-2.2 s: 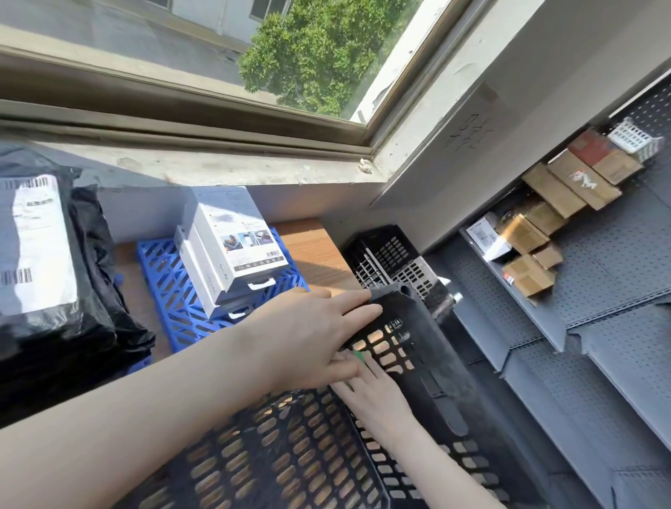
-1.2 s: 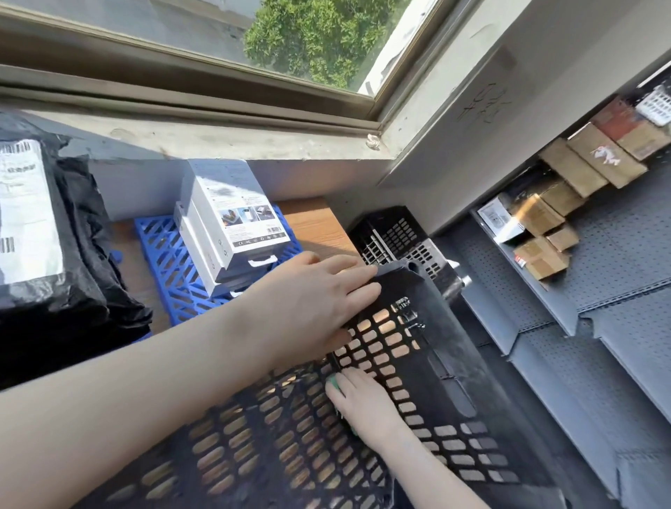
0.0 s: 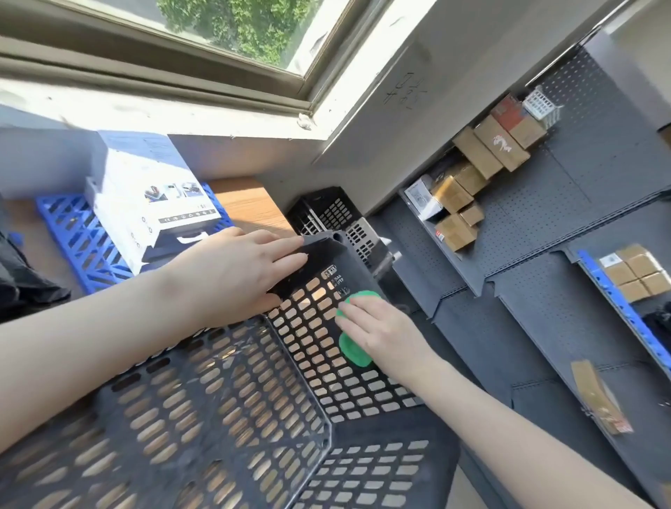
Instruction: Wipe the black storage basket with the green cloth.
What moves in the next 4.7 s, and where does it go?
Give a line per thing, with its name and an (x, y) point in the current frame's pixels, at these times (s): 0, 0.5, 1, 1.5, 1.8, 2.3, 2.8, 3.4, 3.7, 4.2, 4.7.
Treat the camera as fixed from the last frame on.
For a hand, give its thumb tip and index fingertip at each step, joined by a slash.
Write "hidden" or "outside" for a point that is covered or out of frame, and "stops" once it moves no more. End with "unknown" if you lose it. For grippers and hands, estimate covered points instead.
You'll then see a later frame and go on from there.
green cloth: (355, 334) (408, 408) (355, 317) (424, 435) (386, 442) (362, 422) (338, 403) (368, 443) (322, 307) (376, 423) (332, 317)
left hand: (263, 306)/(286, 260) (266, 304)/(292, 261) (289, 294)/(315, 251) (289, 296)/(318, 253) (290, 298)/(320, 254) (280, 295)/(303, 254) (257, 307)/(287, 264) (257, 309)/(287, 266) (259, 306)/(288, 263) (278, 297)/(301, 255) (258, 303)/(283, 264)
right hand: (354, 320)/(343, 315) (403, 399)/(388, 390) (361, 305)/(348, 294) (435, 435)/(419, 425) (413, 461)/(392, 447) unknown

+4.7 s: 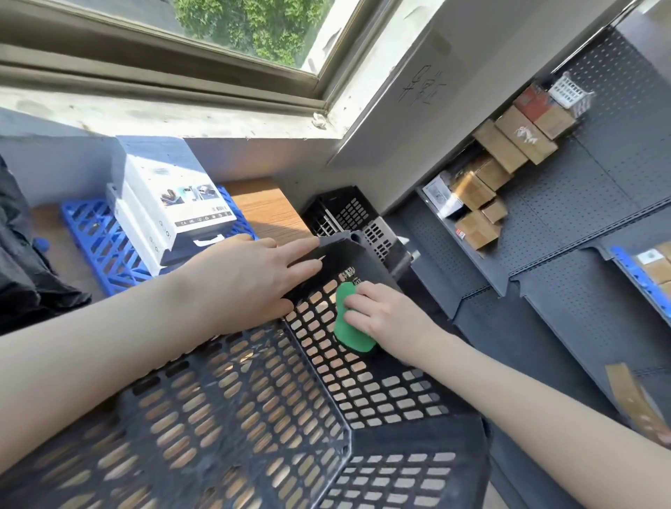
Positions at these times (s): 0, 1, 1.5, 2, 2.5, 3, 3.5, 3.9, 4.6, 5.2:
green cloth: (351, 320) (353, 406) (300, 306) (333, 391) (302, 332) (377, 405) (412, 417) (394, 367) (335, 384) (307, 381)
left hand: (275, 307)/(300, 266) (302, 298)/(328, 254) (273, 303)/(296, 267) (302, 297)/(329, 253) (298, 295)/(320, 253) (302, 300)/(329, 258) (310, 289)/(309, 254) (334, 339)/(325, 295) (361, 328)/(341, 299) (305, 465)/(247, 470)
right hand: (356, 315)/(355, 319) (393, 458)/(389, 443) (321, 318)/(316, 317) (353, 420)/(357, 420) (324, 371)/(320, 368) (397, 437)/(383, 442) (430, 423)/(386, 411) (397, 365)/(395, 314) (352, 365)/(334, 293) (328, 329)/(281, 341)

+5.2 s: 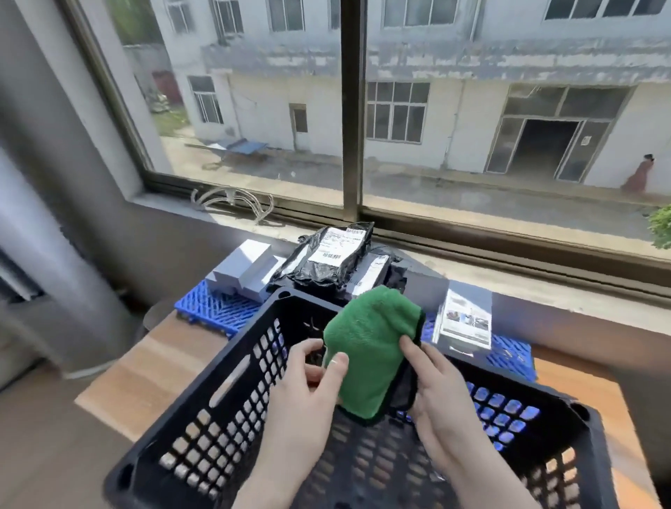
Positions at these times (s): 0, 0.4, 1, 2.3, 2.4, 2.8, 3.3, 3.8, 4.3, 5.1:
green cloth: (372, 352) (275, 382) (246, 450) (196, 504) (189, 500) outside outside outside outside outside
left hand: (341, 354)/(333, 342) (278, 378)/(251, 348) (168, 473)/(128, 451) (183, 457)/(157, 429) (178, 460)/(151, 431) (183, 458)/(159, 427) (185, 458)/(159, 429) (185, 457)/(157, 430) (184, 458)/(154, 431) (182, 458)/(151, 434)
right hand: (397, 343)/(383, 341) (299, 405)/(292, 385) (236, 452)/(254, 433) outside/(197, 484) outside/(182, 482) outside outside/(199, 502) outside/(219, 505) outside outside

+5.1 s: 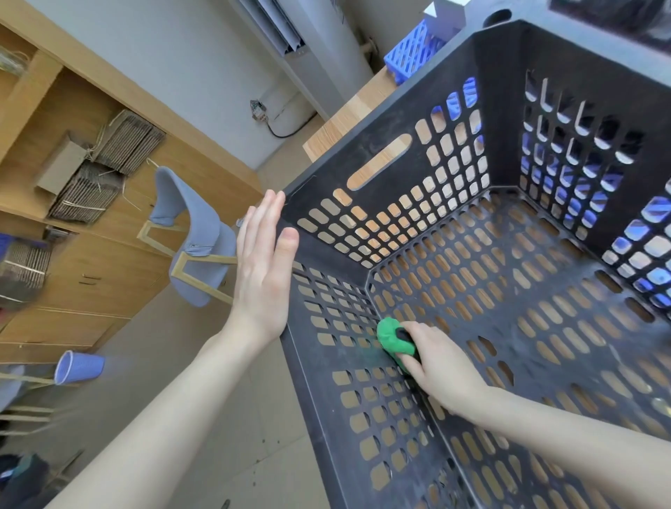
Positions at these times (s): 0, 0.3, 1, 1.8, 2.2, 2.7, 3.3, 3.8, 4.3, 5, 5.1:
green cloth: (394, 338) (321, 347) (333, 348) (334, 355) (305, 265) (319, 319) (353, 366) (395, 357) (335, 368) (375, 372) (350, 373)
left hand: (284, 225)/(279, 190) (283, 226)/(278, 191) (282, 225)/(278, 191) (274, 225)/(274, 190) (270, 222)/(272, 186) (274, 224)/(272, 188) (280, 224)/(278, 187) stops
right hand: (398, 348)/(397, 320) (334, 370)/(322, 328) (345, 371)/(334, 331) (345, 376)/(335, 339) (304, 269)/(312, 251) (324, 335)/(317, 308) (360, 382)/(349, 351) (399, 369)/(397, 353) (341, 393)/(331, 355) (368, 384)/(377, 373) (342, 390)/(352, 373)

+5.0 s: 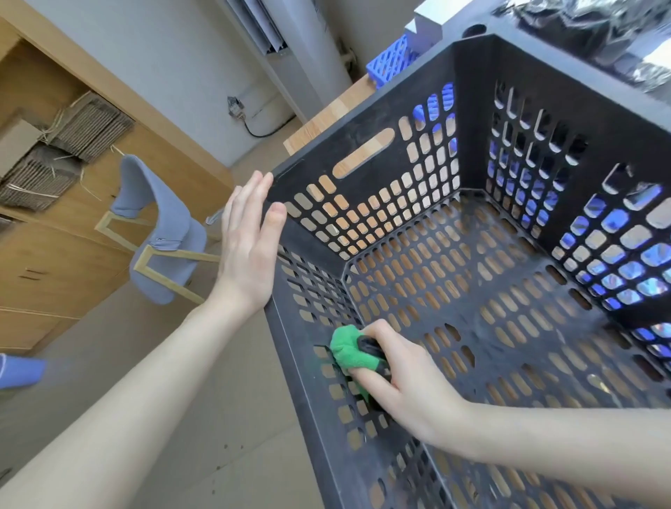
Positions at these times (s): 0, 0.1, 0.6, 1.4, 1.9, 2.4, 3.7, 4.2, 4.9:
green cloth: (355, 351) (334, 347) (378, 488) (351, 465) (407, 417) (367, 436) (386, 370) (325, 369) (326, 351)
right hand: (348, 362)/(358, 352) (327, 363)/(336, 347) outside/(385, 496) outside/(354, 460) (411, 426)/(414, 411) (384, 472)/(371, 434) (404, 385)/(386, 361) (368, 401)/(306, 367) (349, 376)/(310, 326)

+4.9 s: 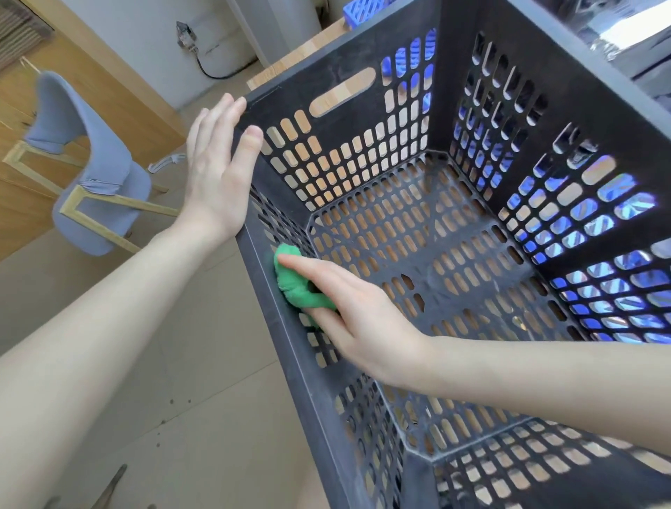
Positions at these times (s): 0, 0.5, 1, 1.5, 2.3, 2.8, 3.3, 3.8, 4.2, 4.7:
green cloth: (299, 280) (360, 419) (373, 372) (342, 364) (337, 324) (329, 314) outside outside (410, 507) (402, 464)
left hand: (248, 128)/(240, 98) (250, 128)/(240, 98) (299, 163)/(303, 115) (299, 230)/(363, 191) (469, 171)/(561, 163) (588, 254)/outside (662, 344)/outside outside outside outside
right hand: (319, 305)/(285, 255) (379, 448)/(333, 392) (370, 361)/(362, 338) (332, 365)/(322, 319) (331, 337)/(350, 308) (339, 329)/(362, 322) (381, 453)/(408, 469) (412, 460)/(429, 471) (415, 437)/(431, 450) (405, 492)/(427, 495)

